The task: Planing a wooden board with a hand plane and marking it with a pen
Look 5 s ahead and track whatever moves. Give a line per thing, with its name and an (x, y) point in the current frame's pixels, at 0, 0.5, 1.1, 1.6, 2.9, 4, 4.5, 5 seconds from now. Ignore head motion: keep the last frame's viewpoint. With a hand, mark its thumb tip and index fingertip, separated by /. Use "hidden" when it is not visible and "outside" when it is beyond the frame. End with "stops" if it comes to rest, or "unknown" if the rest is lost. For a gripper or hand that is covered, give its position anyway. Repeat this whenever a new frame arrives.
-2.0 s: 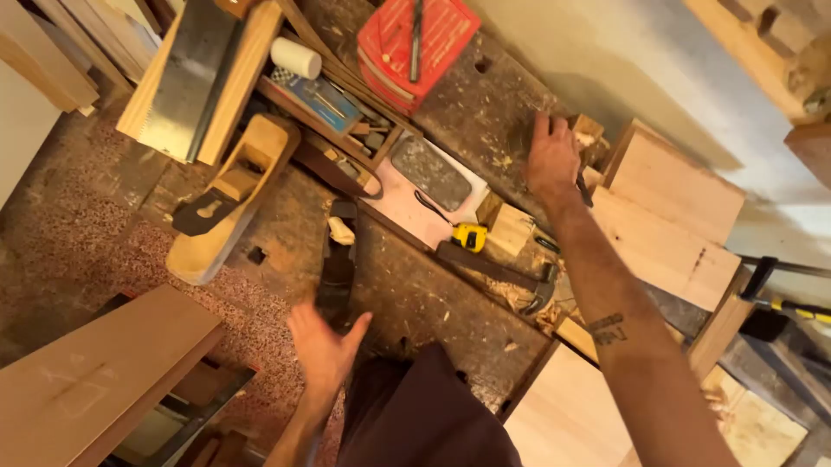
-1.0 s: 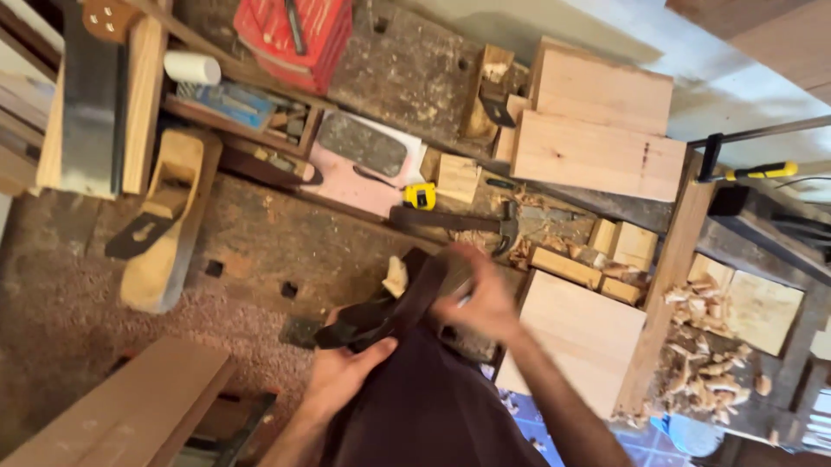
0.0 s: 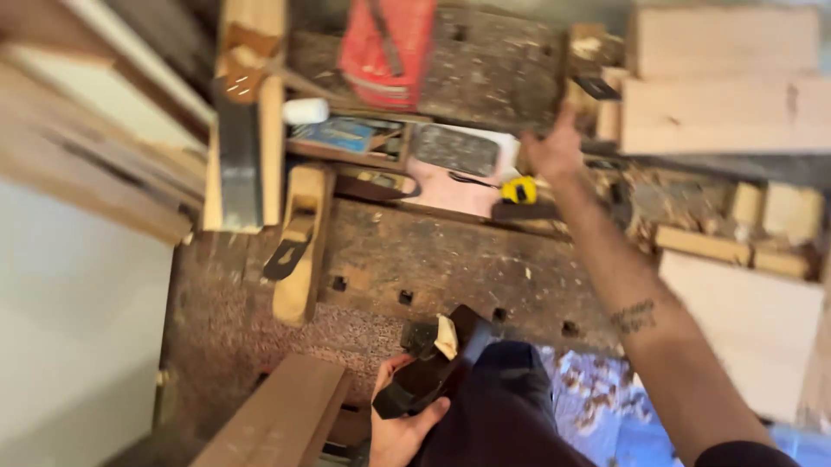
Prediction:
dark wooden hand plane: (435, 363) (612, 387) (723, 442) (621, 367) (781, 332) (805, 338) (740, 312) outside
small round dark oiling tin: (535, 130) (548, 117) (564, 100) stops
curled wood shaving: (445, 337) (666, 392) outside hidden hidden hidden hidden hidden
left hand: (445, 395)/(414, 362) (582, 406)/(614, 362) (707, 457)/(731, 426) (617, 391)/(620, 357) (782, 346)/(813, 317) (818, 343)/outside (726, 320)/(748, 299) outside
right hand: (525, 133)/(564, 108) (646, 409)/(651, 391) outside (732, 359)/(763, 338) (810, 336)/(799, 334) outside (783, 320)/(766, 308) outside

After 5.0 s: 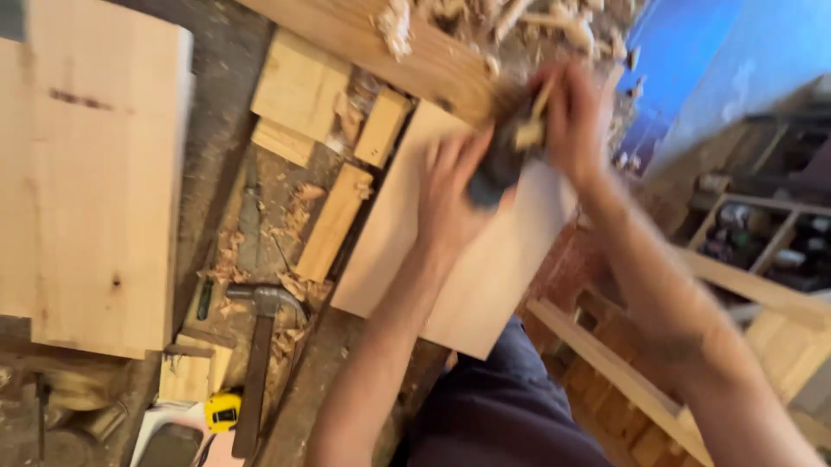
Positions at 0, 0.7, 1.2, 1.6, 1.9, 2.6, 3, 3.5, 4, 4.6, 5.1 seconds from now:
dark wooden hand plane: (509, 149) (490, 111) (370, 341) (507, 191) (408, 354) (376, 360) (517, 140) (404, 201) (376, 372) (428, 273) (487, 116)
left hand: (510, 191)/(493, 127) (497, 148)/(473, 86) (385, 347)/(359, 312) (513, 238)/(490, 167) (415, 370)/(399, 326) (392, 365)/(363, 328) (518, 187)/(498, 118) (421, 223)/(382, 167) (398, 382)/(366, 341) (439, 307)/(407, 250) (492, 160)/(461, 98)
right hand: (555, 79)/(538, 90) (529, 25)/(521, 46) (395, 282)/(377, 286) (548, 121)/(534, 128) (438, 310)/(421, 306) (390, 297)/(378, 300) (553, 66)/(540, 73) (435, 115)/(426, 118) (408, 303)/(380, 310) (468, 202)/(447, 206) (522, 45)/(498, 45)

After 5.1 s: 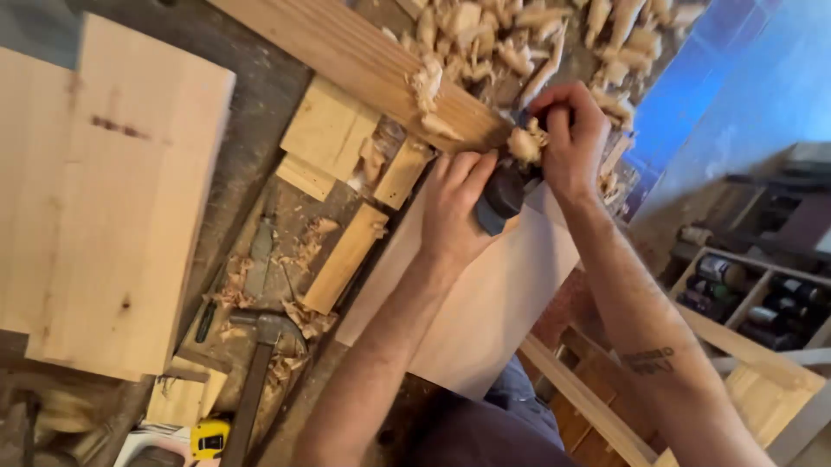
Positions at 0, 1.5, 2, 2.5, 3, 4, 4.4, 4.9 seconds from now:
dark wooden hand plane: (512, 175) (567, 191) outside outside (379, 459) (505, 238) (437, 392) (508, 175)
left hand: (514, 216)/(490, 158) (565, 232)/(548, 168) outside outside (398, 464)/(376, 425) (501, 276)/(498, 226) (451, 401)/(433, 357) (511, 230)/(501, 164)
right hand: (548, 114)/(527, 112) (618, 122)/(606, 122) (465, 369)/(470, 325) (465, 414)/(462, 378) (405, 392)/(402, 395) (529, 181)/(503, 209) (471, 302)/(451, 314) (537, 96)/(530, 118)

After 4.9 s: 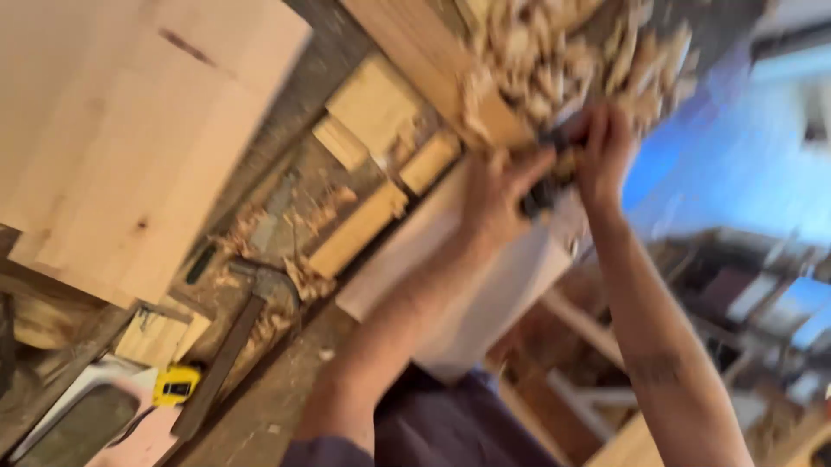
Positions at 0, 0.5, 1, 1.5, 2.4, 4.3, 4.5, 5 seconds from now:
dark wooden hand plane: (551, 175) (380, 307) (390, 324) (517, 178) (404, 314) (571, 179) (489, 266) (593, 205)
left hand: (538, 226)/(552, 163) (395, 310)/(380, 264) (400, 341)/(381, 290) (508, 217)/(506, 147) (407, 318)/(401, 269) (562, 218)/(577, 166) (493, 300)/(499, 246) (575, 235)/(596, 180)
right hand: (594, 113)/(580, 132) (424, 242)/(412, 248) (443, 248)/(424, 250) (557, 103)/(545, 118) (457, 236)/(446, 244) (626, 131)/(622, 121) (540, 216)/(527, 209) (644, 151)/(642, 141)

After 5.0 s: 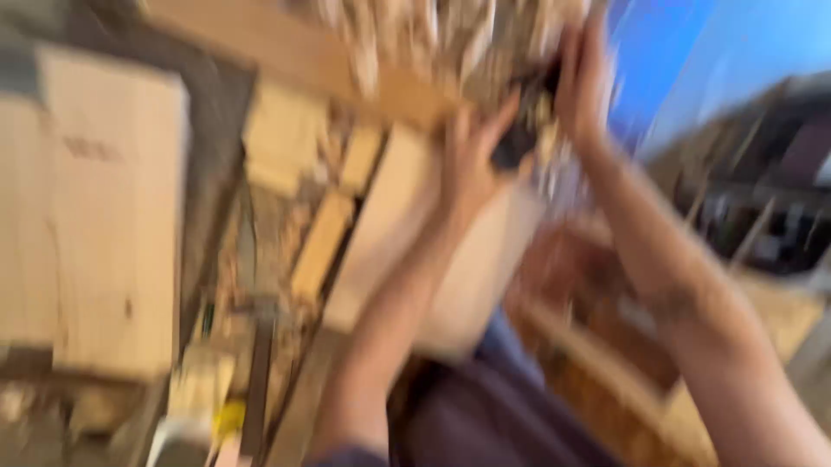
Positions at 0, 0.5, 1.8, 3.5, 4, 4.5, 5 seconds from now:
dark wooden hand plane: (530, 117) (295, 433) outside (288, 422) (403, 197) (380, 203) (361, 218)
left hand: (522, 156)/(512, 90) (321, 444)/(270, 432) outside (300, 447)/(264, 420) (350, 221)/(356, 190) (371, 243)/(321, 204) (366, 238)/(335, 192)
right hand: (570, 30)/(565, 18) (430, 310)/(425, 268) (359, 348)/(329, 308) (274, 361)/(268, 359) (415, 102)/(412, 102) (400, 113)/(401, 128) (395, 134)/(384, 156)

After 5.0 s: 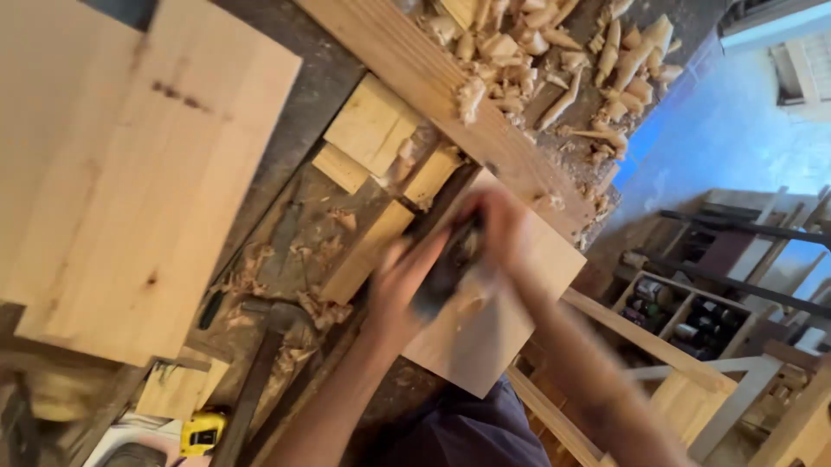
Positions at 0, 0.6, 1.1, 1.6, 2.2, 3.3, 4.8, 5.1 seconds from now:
dark wooden hand plane: (449, 266) (379, 391) (469, 288) (564, 187) (528, 250) (500, 361) outside outside
left hand: (457, 287)/(445, 237) (392, 403)/(382, 354) (472, 328)/(470, 269) (550, 228)/(554, 165) (513, 283)/(519, 235) (500, 364)/(497, 327) outside outside
right hand: (496, 197)/(474, 213) (425, 323)/(403, 333) (519, 232)/(490, 246) (614, 128)/(580, 152) (585, 201)/(546, 220) (543, 290)/(520, 300) (466, 415)/(468, 375) (468, 436)/(468, 393)

